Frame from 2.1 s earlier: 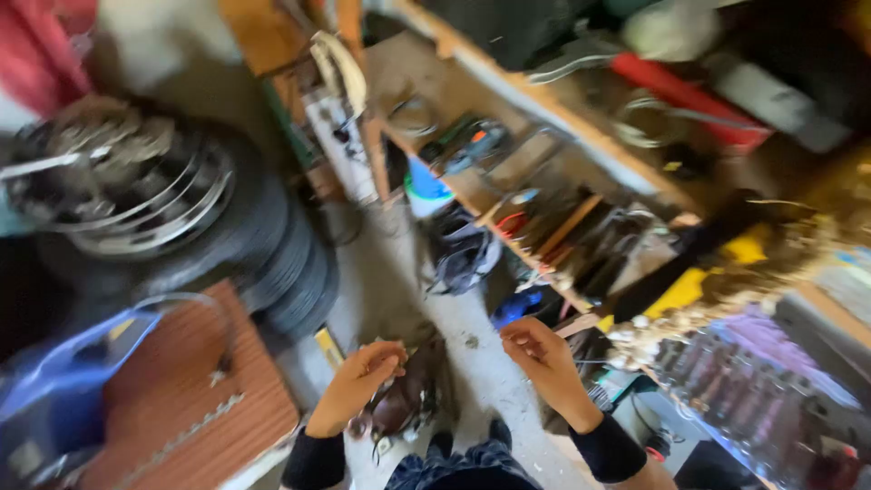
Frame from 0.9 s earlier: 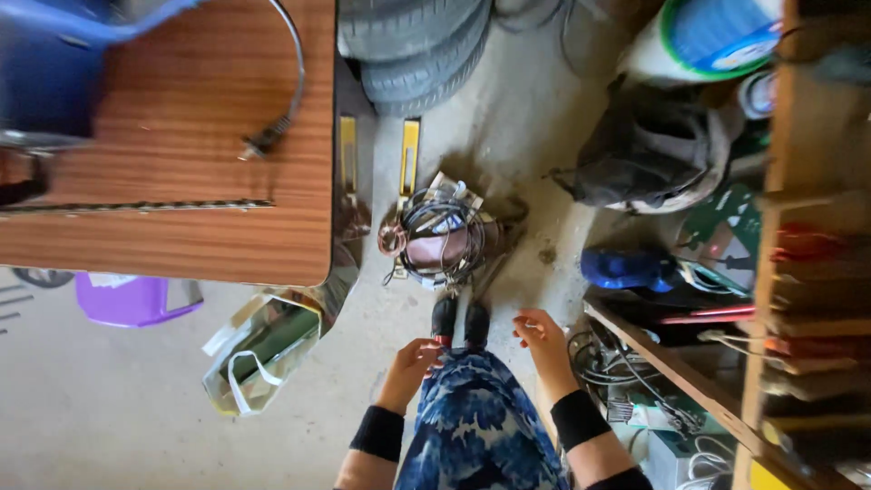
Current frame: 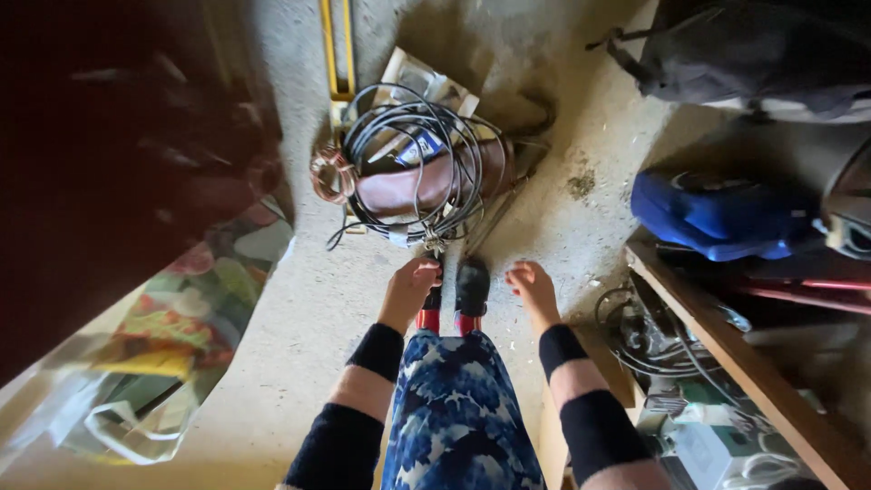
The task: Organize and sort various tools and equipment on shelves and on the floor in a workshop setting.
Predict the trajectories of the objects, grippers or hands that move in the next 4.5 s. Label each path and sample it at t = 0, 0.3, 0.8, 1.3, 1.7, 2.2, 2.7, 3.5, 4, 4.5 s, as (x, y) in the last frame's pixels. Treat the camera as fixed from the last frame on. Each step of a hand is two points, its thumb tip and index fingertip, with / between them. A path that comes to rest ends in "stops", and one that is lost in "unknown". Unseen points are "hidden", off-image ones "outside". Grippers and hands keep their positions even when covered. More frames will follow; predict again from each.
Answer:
long flat metal file: (494, 218) (494, 218) (492, 202) (510, 191) (540, 216) (767, 269) hidden hidden hidden hidden
left hand: (433, 273)/(439, 264) (454, 259)/(460, 251) (466, 251)/(473, 243) (470, 257)/(475, 248) (469, 274)/(461, 263) (450, 310)/(459, 298) (544, 305)/(552, 251) outside outside outside
right hand: (509, 271)/(514, 263) (501, 240)/(508, 236) (491, 219)/(500, 223) (496, 220)/(503, 222) (511, 243)/(514, 242) (539, 259)/(540, 235) outside unknown

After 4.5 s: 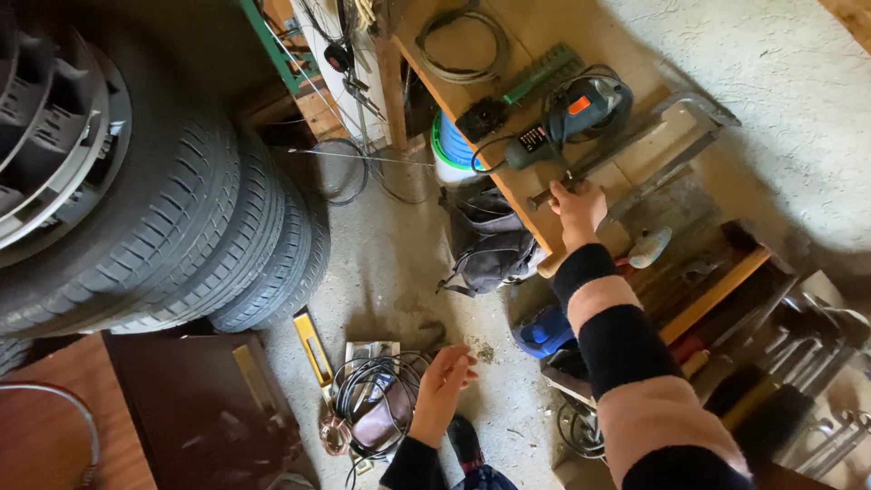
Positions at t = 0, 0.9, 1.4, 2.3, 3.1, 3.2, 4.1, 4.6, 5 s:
long flat metal file: (597, 161) (591, 128) hidden hidden hidden hidden hidden hidden hidden
coil of black cable: (374, 402) (374, 402) (374, 402) (374, 402) (385, 417) (379, 417) (354, 438) (335, 474) outside
left hand: (464, 360)/(472, 352) (433, 380)/(439, 373) outside/(425, 489) outside (447, 449)/(432, 437) (450, 444)/(436, 434) (400, 473)/(406, 462) outside outside
right hand: (552, 179)/(563, 192) (456, 310)/(459, 303) (502, 399)/(506, 397) (485, 441)/(495, 430) (466, 420)/(476, 408) (456, 422)/(468, 409) (420, 485)/(422, 479) outside outside

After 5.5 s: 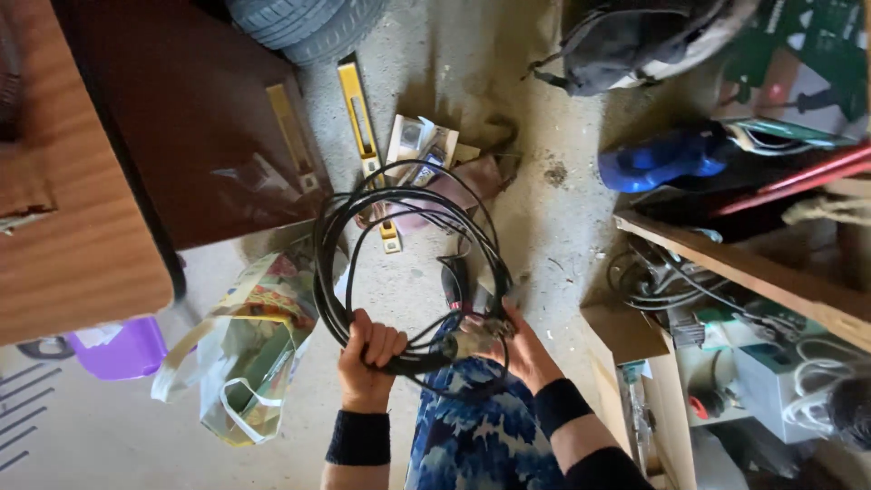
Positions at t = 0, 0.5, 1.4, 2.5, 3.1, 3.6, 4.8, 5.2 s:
coil of black cable: (411, 276) (440, 317) (492, 329) (523, 378) (686, 399) (703, 367) outside (848, 184)
left hand: (359, 324)/(362, 345) (385, 446)/(394, 452) (428, 339)/(409, 337) outside (573, 458)/(535, 401) (663, 402)/(611, 373) outside (828, 181)/(836, 129)
right hand: (509, 301)/(473, 306) (531, 346)/(502, 325) (540, 436)/(543, 435) outside/(566, 489) outside outside outside outside/(870, 309)

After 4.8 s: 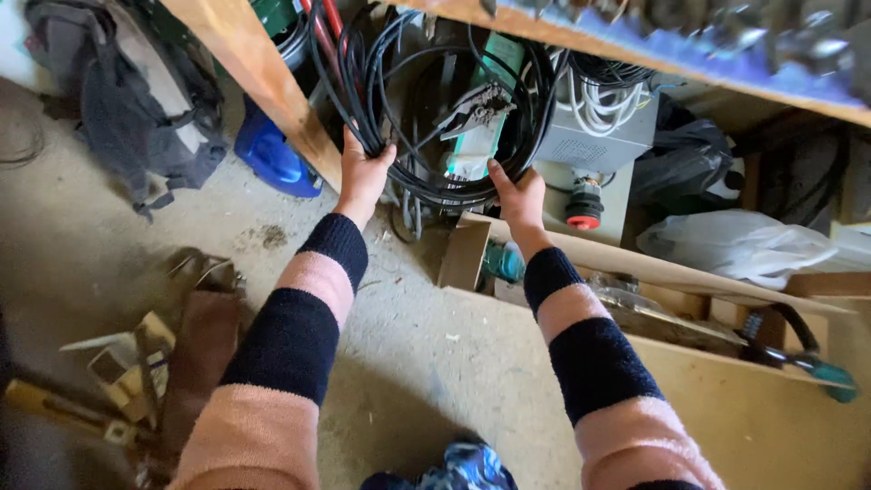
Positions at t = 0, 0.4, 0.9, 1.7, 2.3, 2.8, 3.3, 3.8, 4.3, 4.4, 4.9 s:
coil of black cable: (446, 109) (443, 119) (452, 103) (485, 193) stops
metal chisel: (147, 377) (147, 377) (147, 377) (147, 377) (147, 377) (147, 377) (147, 377) (147, 377) (147, 377) (147, 377) (104, 395)
left hand: (397, 142)/(359, 112) (390, 151)/(358, 129) (393, 189)/(368, 178) (397, 402)/(382, 385) outside outside outside (206, 482)/(209, 475) (171, 427)/(159, 429) (174, 420)/(163, 423) (181, 427)/(162, 427)
right hand: (489, 161)/(500, 179) (487, 160)/(495, 177) (492, 139)/(511, 164) (449, 360)/(463, 361) (386, 485)/(401, 480) outside (270, 460)/(285, 450) (252, 405)/(263, 394) (204, 412)/(215, 403) (203, 413)/(212, 405) (210, 407)/(215, 404)

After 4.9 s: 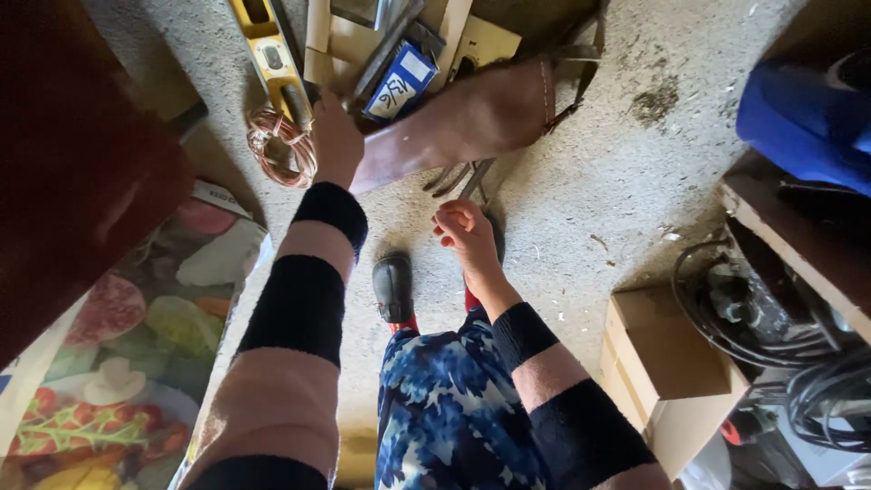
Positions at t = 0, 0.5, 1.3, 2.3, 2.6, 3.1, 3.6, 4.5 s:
left hand: (340, 118)/(321, 85) (352, 104)/(334, 106) unknown
right hand: (437, 216)/(440, 213) (468, 225)/(476, 215) unknown

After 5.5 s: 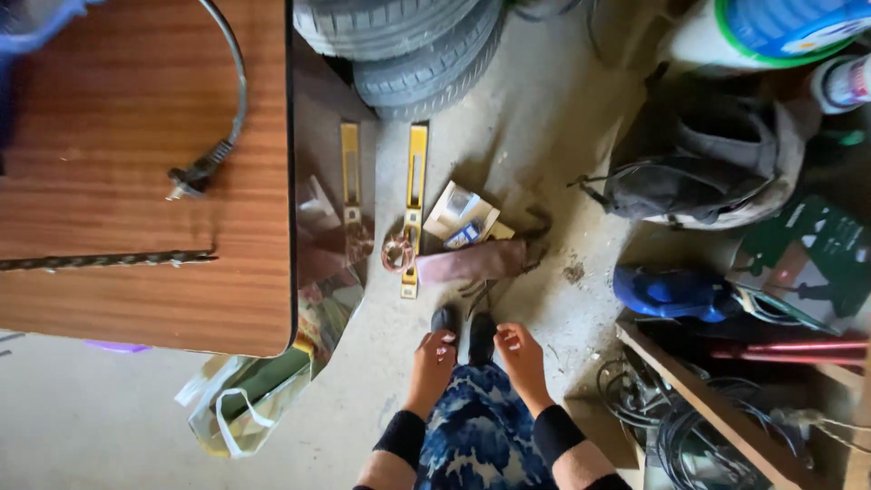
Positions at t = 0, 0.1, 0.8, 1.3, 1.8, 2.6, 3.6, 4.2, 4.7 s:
small coil of copper wire: (399, 252) (399, 252) (399, 252) (399, 252) (431, 245) (557, 275) hidden outside outside
left hand: (448, 349)/(455, 338) (444, 348)/(449, 339) (424, 315)/(426, 305) (411, 293)/(409, 286) (404, 297)/(404, 284) (477, 340)/(483, 334) outside outside outside
right hand: (498, 336)/(498, 330) (498, 340)/(502, 333) (501, 330)/(505, 325) (484, 324)/(487, 322) (481, 325)/(484, 322) (510, 321)/(518, 323) outside outside outside

